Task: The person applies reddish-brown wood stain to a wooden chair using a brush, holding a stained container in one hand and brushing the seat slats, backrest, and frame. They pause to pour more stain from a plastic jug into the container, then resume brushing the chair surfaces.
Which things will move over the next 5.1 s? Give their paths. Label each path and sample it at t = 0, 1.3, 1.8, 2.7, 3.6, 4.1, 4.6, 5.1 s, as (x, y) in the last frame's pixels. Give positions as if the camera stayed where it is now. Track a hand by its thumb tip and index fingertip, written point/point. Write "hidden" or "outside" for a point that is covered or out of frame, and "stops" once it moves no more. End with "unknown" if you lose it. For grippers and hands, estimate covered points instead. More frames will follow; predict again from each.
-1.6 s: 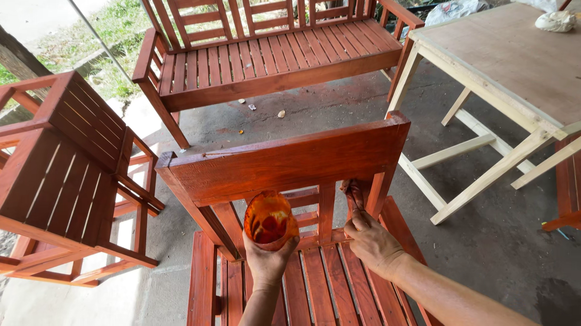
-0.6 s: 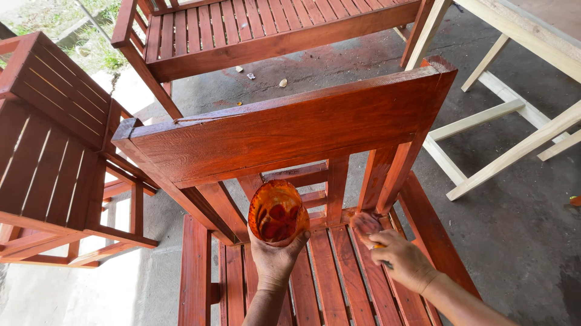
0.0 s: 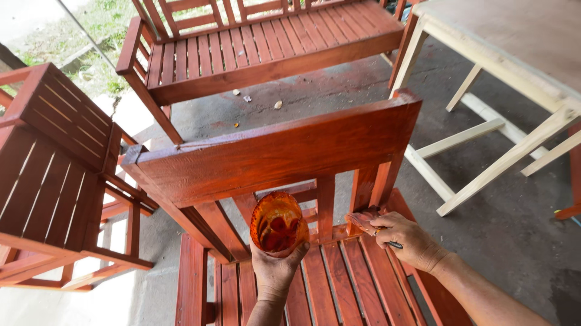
stained cut plastic container: (278, 224) (269, 214) (233, 222) (125, 242) (111, 240) (114, 242) (143, 250) (150, 251)
cloth-wrapped paintbrush: (370, 225) (395, 200) (378, 183) (163, 198) (153, 153) (171, 199) (238, 232) (246, 258)
left hand: (307, 241)/(268, 220) (301, 231)/(260, 206) (266, 239)/(221, 218) (160, 254)/(118, 241) (146, 251)/(105, 235) (149, 256)/(109, 239) (175, 266)/(138, 247) (183, 262)/(154, 245)
right hand: (382, 243)/(385, 244) (397, 230)/(399, 230) (372, 207)/(369, 207) (180, 242)/(176, 247) (174, 177)/(168, 190) (190, 217)/(192, 224) (252, 244)/(254, 248) (257, 273)/(259, 273)

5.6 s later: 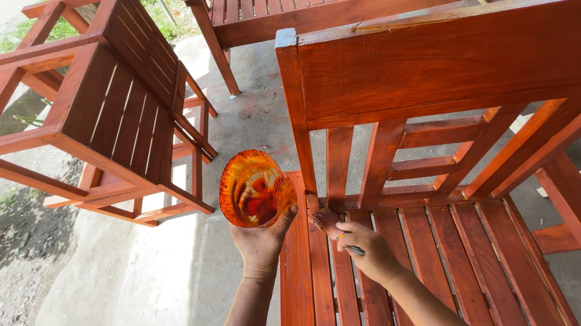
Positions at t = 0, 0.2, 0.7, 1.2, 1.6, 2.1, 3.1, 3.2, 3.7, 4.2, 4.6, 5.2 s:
stained cut plastic container: (255, 189) (255, 191) (256, 187) (264, 195) (271, 175) (264, 183) (279, 186) (283, 187) (292, 176) (292, 165) (308, 166) (304, 171)
cloth-wrapped paintbrush: (333, 228) (326, 224) (339, 207) (339, 220) (360, 175) (362, 180) (379, 223) (376, 223) (387, 195) (419, 150) (456, 162) (449, 187)
left hand: (294, 207)/(262, 188) (294, 209)/(262, 191) (297, 206)/(262, 187) (302, 215)/(264, 194) (312, 195)/(264, 172) (305, 201)/(260, 178) (318, 205)/(276, 183) (324, 208)/(283, 186) (333, 196)/(290, 174) (335, 186)/(287, 162) (352, 187)/(304, 163) (347, 192)/(297, 167)
right hand: (346, 247)/(345, 246) (333, 239)/(330, 242) (350, 227)/(352, 227) (349, 235)/(349, 234) (377, 196)/(371, 193) (378, 221)/(372, 221) (393, 246)/(388, 247) (388, 241)/(383, 243) (402, 215)/(395, 211) (427, 177)/(429, 174) (472, 183)/(473, 183) (444, 209)/(447, 211)

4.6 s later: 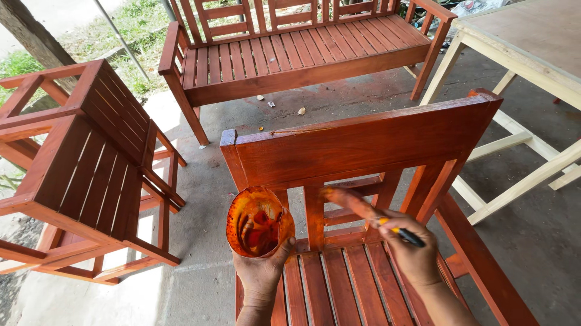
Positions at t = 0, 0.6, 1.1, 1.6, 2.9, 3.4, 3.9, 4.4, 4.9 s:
stained cut plastic container: (258, 223) (254, 227) (258, 231) (268, 239) (279, 246) (289, 243) (301, 234) (306, 221) (308, 225)
cloth-wrapped paintbrush: (370, 213) (370, 232) (360, 239) (372, 245) (327, 272) (367, 259) (384, 249) (403, 207) (408, 207)
left hand: (291, 239)/(255, 220) (288, 243)/(249, 224) (293, 249)/(255, 229) (302, 255)/(265, 234) (310, 264)/(277, 243) (320, 260)/(285, 240) (334, 252)/(298, 232) (340, 237)/(299, 216) (345, 243)/(300, 221)
right hand: (383, 229)/(383, 229) (368, 250)/(370, 252) (364, 250)/(365, 251) (370, 256)/(372, 257) (329, 285)/(329, 289) (379, 276)/(378, 275) (395, 264)/(393, 263) (415, 226)/(412, 223) (418, 237)/(415, 236)

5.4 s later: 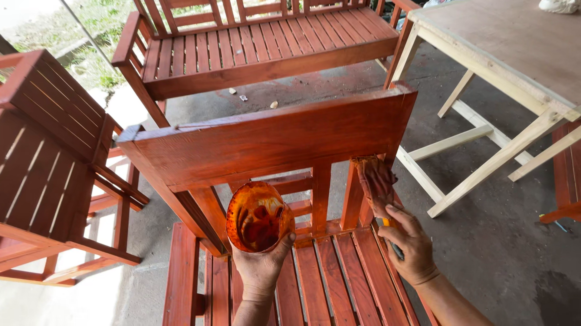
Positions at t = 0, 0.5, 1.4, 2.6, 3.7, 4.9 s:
stained cut plastic container: (258, 217) (266, 238) (261, 238) (257, 239) (264, 248) (275, 242)
cloth-wrapped paintbrush: (380, 199) (365, 244) (345, 235) (349, 243) (350, 252) (382, 249)
left hand: (291, 234)/(251, 214) (297, 253)/(264, 236) (290, 252)/(257, 236) (286, 254)/(255, 237) (292, 265)/(261, 246) (303, 262)/(271, 240)
right hand: (385, 232)/(381, 230) (369, 275)/(364, 271) (345, 249)/(344, 242) (353, 242)/(354, 240) (355, 257)/(357, 255) (391, 250)/(392, 254)

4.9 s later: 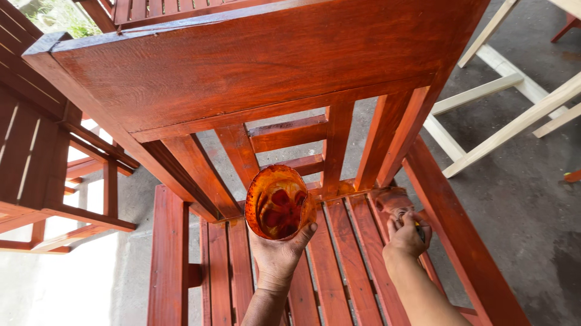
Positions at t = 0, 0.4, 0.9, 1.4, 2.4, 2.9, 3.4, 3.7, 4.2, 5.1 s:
stained cut plastic container: (280, 203) (249, 214) (221, 225) (238, 220) (255, 211) (261, 212) (241, 213) (230, 212) (235, 209) (222, 215)
cloth-wrapped paintbrush: (399, 210) (372, 210) (324, 222) (388, 214) (388, 214) (385, 217) (374, 214) (372, 213) (374, 206) (330, 222)
left hand: (314, 226)/(274, 201) (285, 233)/(247, 209) (256, 243)/(219, 217) (272, 240)/(235, 216) (290, 233)/(253, 208) (295, 235)/(257, 211) (276, 233)/(243, 209) (266, 233)/(230, 209) (269, 229)/(233, 206) (255, 235)/(218, 212)
right hand: (410, 212)/(411, 215) (385, 214)/(387, 219) (338, 226)/(336, 225) (404, 217)/(403, 217) (403, 228)/(407, 227) (399, 227)/(404, 228) (381, 215)/(385, 219) (371, 223)/(375, 219) (373, 211)/(375, 207) (338, 246)/(329, 243)

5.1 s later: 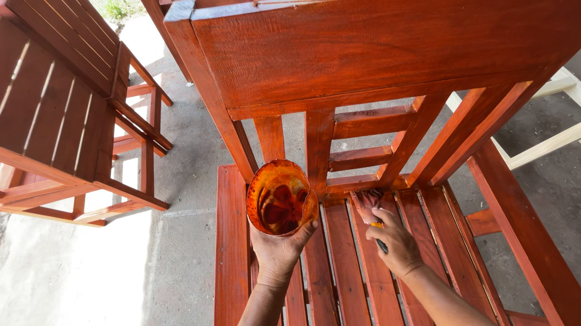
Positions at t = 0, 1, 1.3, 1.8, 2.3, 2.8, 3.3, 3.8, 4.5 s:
stained cut plastic container: (281, 198) (276, 185) (276, 177) (282, 172) (283, 163) (280, 165) (275, 162) (269, 138) (250, 144)
cloth-wrapped paintbrush: (371, 216) (358, 193) (373, 190) (372, 193) (402, 196) (353, 171) (397, 157) (395, 131) (417, 139)
left hand: (316, 221)/(276, 195) (313, 212)/(272, 182) (315, 205)/(273, 175) (321, 202)/(274, 171) (325, 193)/(277, 162) (322, 196)/(272, 162) (319, 192)/(267, 161) (317, 170)/(263, 135) (296, 174)/(242, 141)
right hand: (379, 240)/(370, 236) (351, 217)/(350, 221) (373, 214)/(369, 217) (373, 217)/(370, 216) (405, 218)/(405, 216) (360, 202)/(354, 204) (395, 169)/(396, 170) (384, 160)/(377, 159) (420, 162)/(421, 159)

